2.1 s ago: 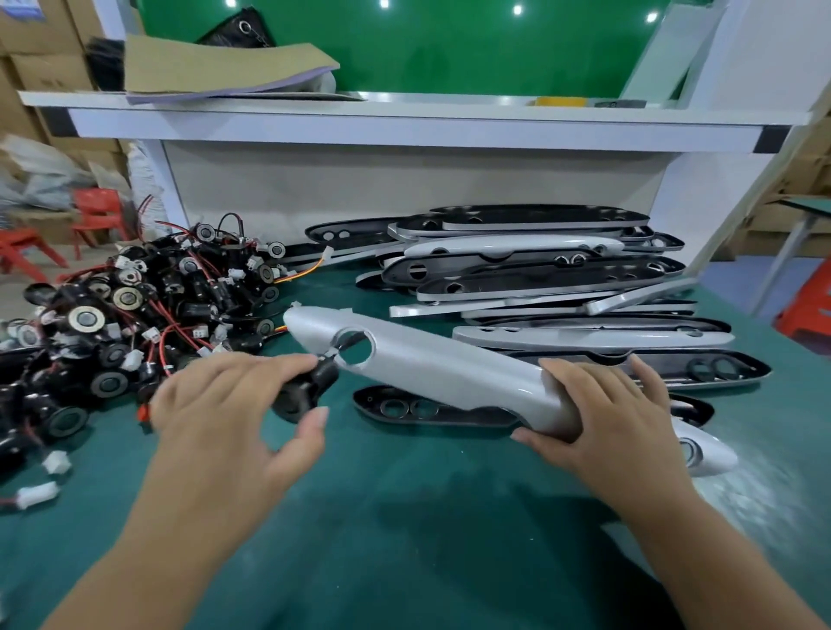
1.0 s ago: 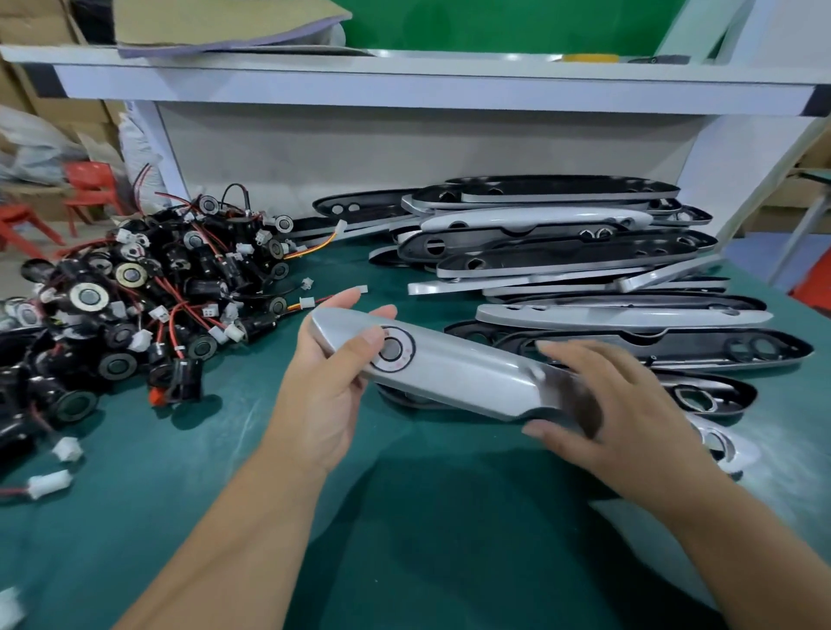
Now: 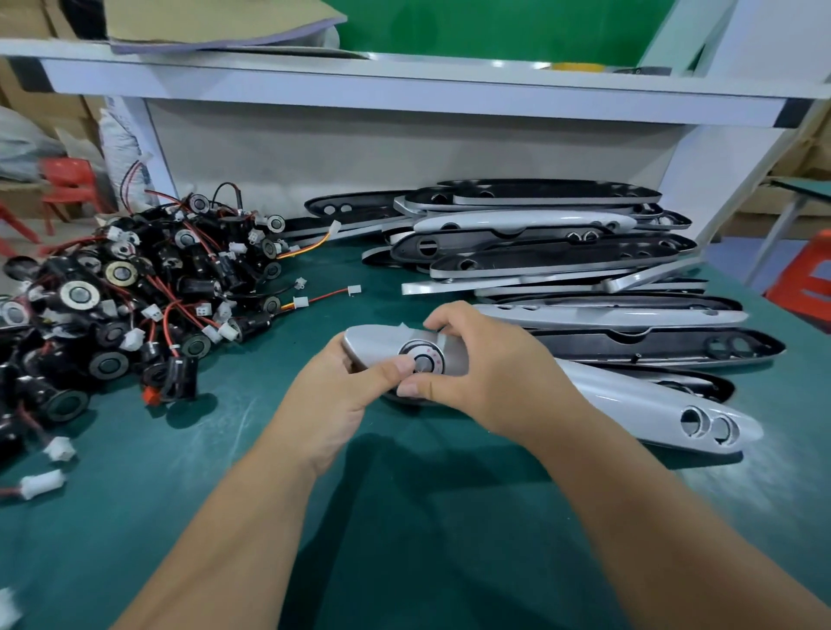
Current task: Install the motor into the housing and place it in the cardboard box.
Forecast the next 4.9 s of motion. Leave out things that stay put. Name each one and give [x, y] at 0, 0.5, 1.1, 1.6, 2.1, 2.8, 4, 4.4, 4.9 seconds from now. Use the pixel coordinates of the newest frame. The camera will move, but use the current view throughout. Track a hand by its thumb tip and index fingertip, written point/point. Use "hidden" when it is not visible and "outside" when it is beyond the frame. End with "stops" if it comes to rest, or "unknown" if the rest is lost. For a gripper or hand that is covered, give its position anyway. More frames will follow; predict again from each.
silver plastic housing: [561, 386] [565, 390] [583, 409] [586, 412] [574, 405] [578, 407] [540, 379] outside hidden
black cylindrical motor with wire: [421, 361] [419, 365] [420, 370] [418, 376] [415, 382] [421, 377] [420, 360] outside outside
left hand: [410, 358]/[400, 337] [413, 363]/[414, 348] [413, 359]/[383, 342] [411, 358]/[378, 343] [408, 364]/[375, 351] [403, 349]/[384, 343] [403, 332]/[386, 318] outside outside
right hand: [396, 386]/[424, 327] [391, 386]/[425, 334] [395, 392]/[430, 343] [411, 378]/[449, 373] [410, 376]/[446, 371] [401, 390]/[448, 372] [643, 448]/[680, 394] outside unknown

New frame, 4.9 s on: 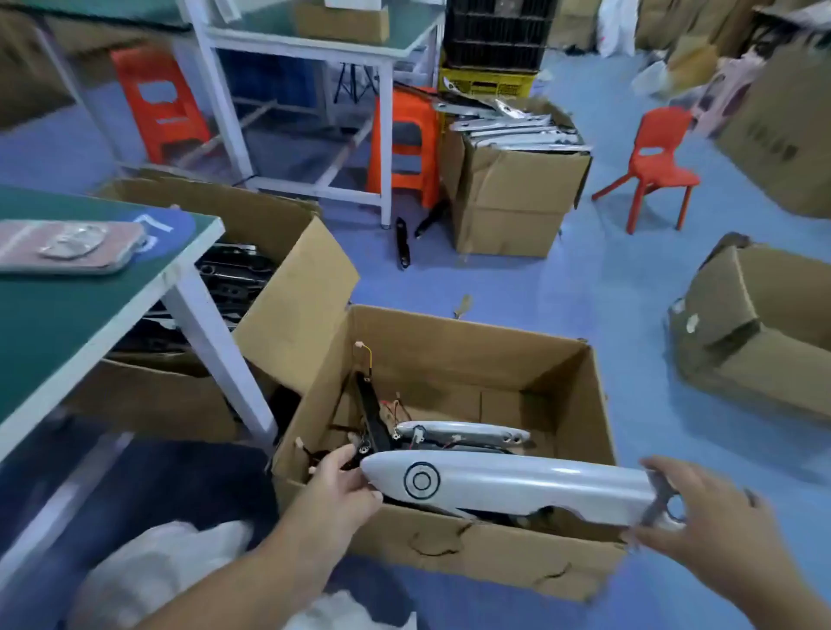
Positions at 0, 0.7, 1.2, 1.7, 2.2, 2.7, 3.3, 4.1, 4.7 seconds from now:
silver plastic housing: [519, 487] [388, 466] hidden hidden hidden hidden hidden hidden hidden
left hand: [383, 489]/[363, 440] [83, 513]/[108, 456] unknown
right hand: [620, 548]/[631, 472] [401, 474]/[382, 452] outside unknown

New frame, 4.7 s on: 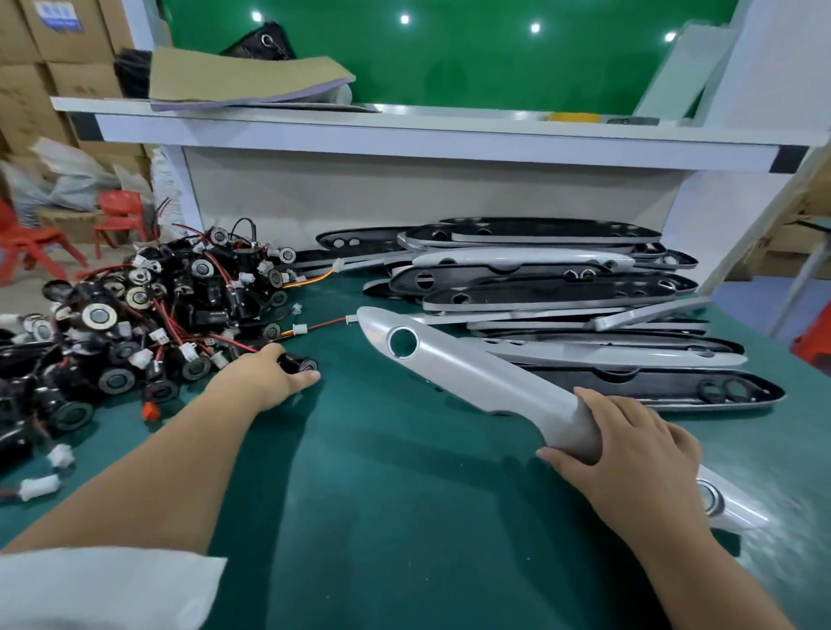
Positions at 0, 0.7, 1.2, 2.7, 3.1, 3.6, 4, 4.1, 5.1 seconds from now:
silver plastic housing: [549, 407] [556, 403] [541, 398] [519, 419] [536, 428] [546, 433] [551, 435] stops
black cylindrical motor with wire: [296, 365] [326, 378] [350, 379] [385, 374] [392, 380] [397, 382] [398, 389] stops
left hand: [316, 370]/[277, 353] [354, 443]/[360, 345] [368, 432]/[377, 332] [372, 369]/[370, 340] [382, 373]/[379, 351] [399, 372]/[385, 361] [381, 354]/[386, 365] [383, 357]/[387, 365] [391, 395]/[373, 370]
right hand: [538, 439]/[574, 381] [544, 439]/[582, 383] [538, 448]/[572, 389] [353, 391]/[407, 364] [378, 397]/[411, 359] [378, 395]/[426, 364] [396, 372]/[426, 378] [420, 352]/[427, 377] [444, 431]/[466, 387]

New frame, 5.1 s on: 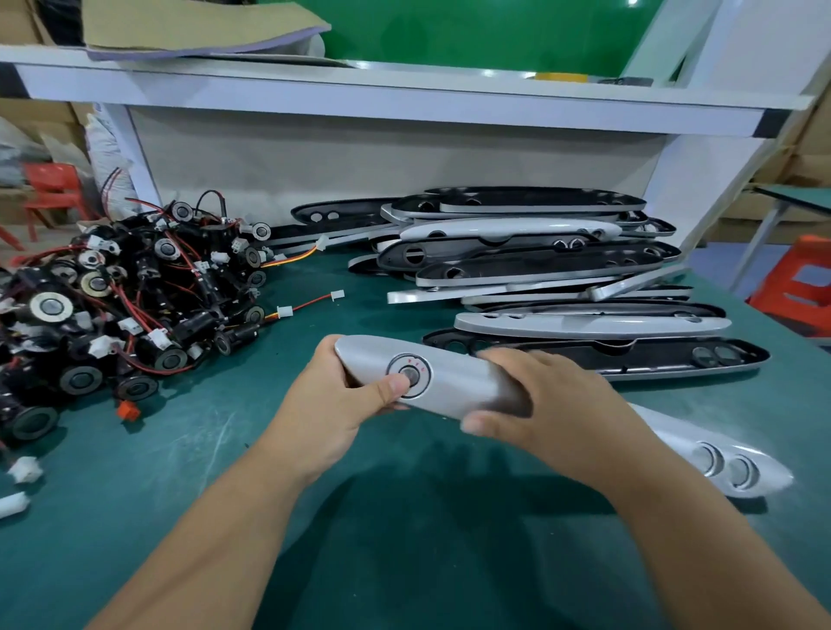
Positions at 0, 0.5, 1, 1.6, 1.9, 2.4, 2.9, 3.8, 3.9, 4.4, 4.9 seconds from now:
silver plastic housing: [565, 409] [536, 373] hidden outside outside hidden hidden hidden hidden hidden hidden
black cylindrical motor with wire: [408, 375] [426, 354] hidden outside hidden hidden hidden hidden hidden hidden hidden
silver plastic housing: [617, 359] [617, 359] [617, 359] [617, 359] [617, 359] [617, 359] [614, 360] [484, 381] [487, 377] [519, 355] [536, 350]
black motor with gold ring: [195, 326] [195, 326] [195, 326] [195, 326] [195, 326] [195, 326] [195, 326] [195, 326] [203, 319] [202, 300] [289, 339]
left hand: [398, 379]/[376, 353] [438, 354]/[382, 302] outside outside outside [440, 420]/[483, 416] [326, 395]/[344, 390] [258, 318]/[265, 329] [231, 319]/[214, 295] [221, 293]/[213, 264] [299, 342]/[312, 313]
right hand: [464, 416]/[477, 367] [727, 483]/[773, 406] unknown

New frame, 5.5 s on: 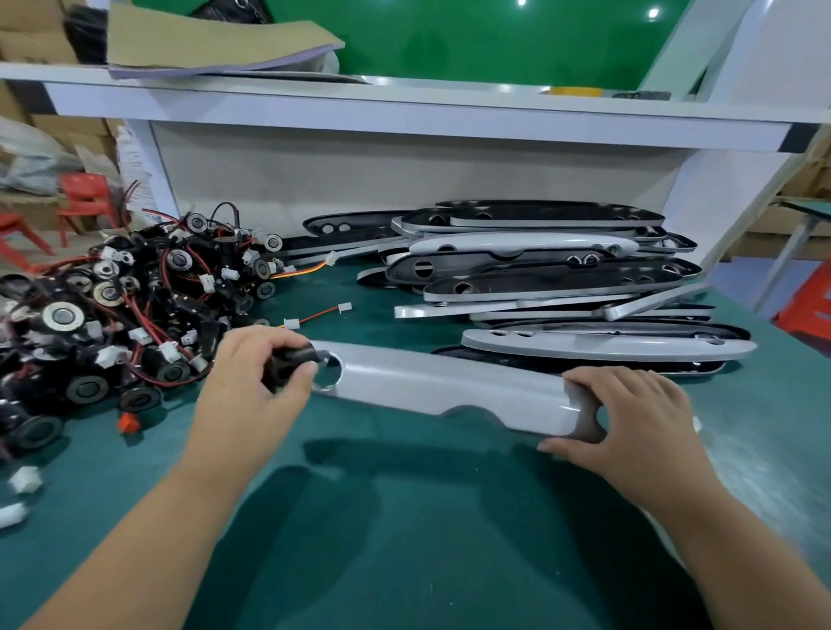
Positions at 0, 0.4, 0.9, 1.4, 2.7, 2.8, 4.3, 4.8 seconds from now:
silver plastic housing: [487, 390] [483, 401] [487, 392] [464, 385] [513, 406] [519, 411] [531, 426] [536, 428]
black motor with gold ring: [291, 365] [308, 369] [328, 374] [328, 360] [369, 373] [375, 376] [381, 378] [389, 379]
left hand: [305, 366]/[305, 343] [323, 363]/[338, 316] [329, 360]/[274, 319] [323, 345]/[314, 332] [352, 365]/[364, 346] [364, 369]/[377, 353] [340, 358]/[368, 360] [363, 376]/[383, 363]
right hand: [538, 446]/[562, 383] [535, 455]/[560, 392] [545, 448]/[570, 382] [542, 458]/[559, 389] [360, 405]/[375, 356] [361, 404]/[377, 353] [354, 397]/[392, 359] [357, 393]/[408, 366]

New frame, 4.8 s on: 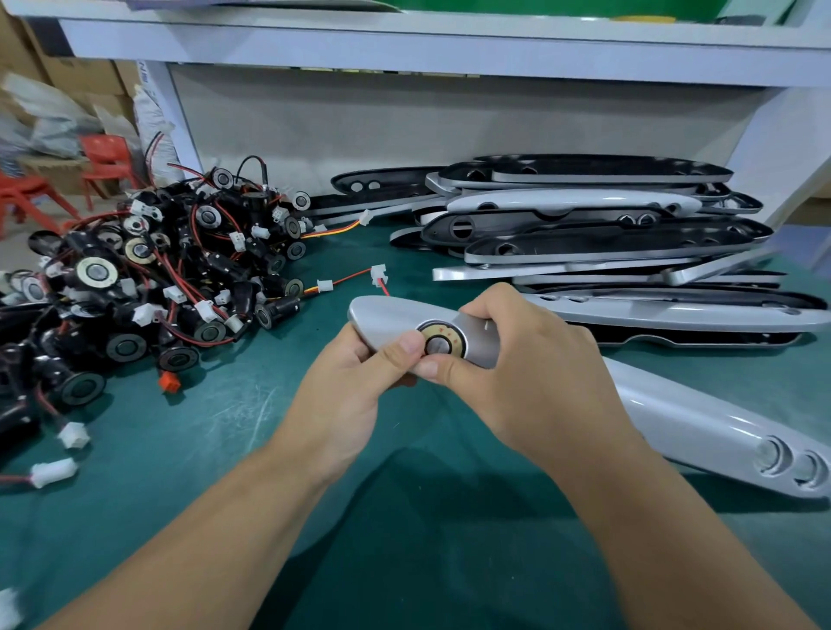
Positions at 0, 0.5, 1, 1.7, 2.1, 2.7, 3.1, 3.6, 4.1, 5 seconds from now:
silver plastic housing: [613, 400] [613, 414] [614, 410] [570, 385] hidden hidden hidden hidden hidden hidden
black motor with gold ring: [440, 343] [439, 372] [431, 373] [402, 360] outside outside outside hidden hidden hidden
silver plastic housing: [669, 312] [669, 312] [669, 312] [669, 312] [669, 312] [669, 312] [669, 312] [669, 312] [669, 312] [631, 326]
housing with black interior: [639, 335] [639, 335] [639, 335] [639, 335] [639, 335] [639, 335] [639, 335] [639, 335] [639, 335] [643, 351]
left hand: [419, 338]/[437, 325] [413, 352]/[414, 327] [399, 348]/[406, 345] [409, 374]/[389, 321] unknown
right hand: [413, 357]/[464, 328] [424, 377]/[451, 345] [416, 382]/[453, 360] [722, 463]/[741, 396] unknown

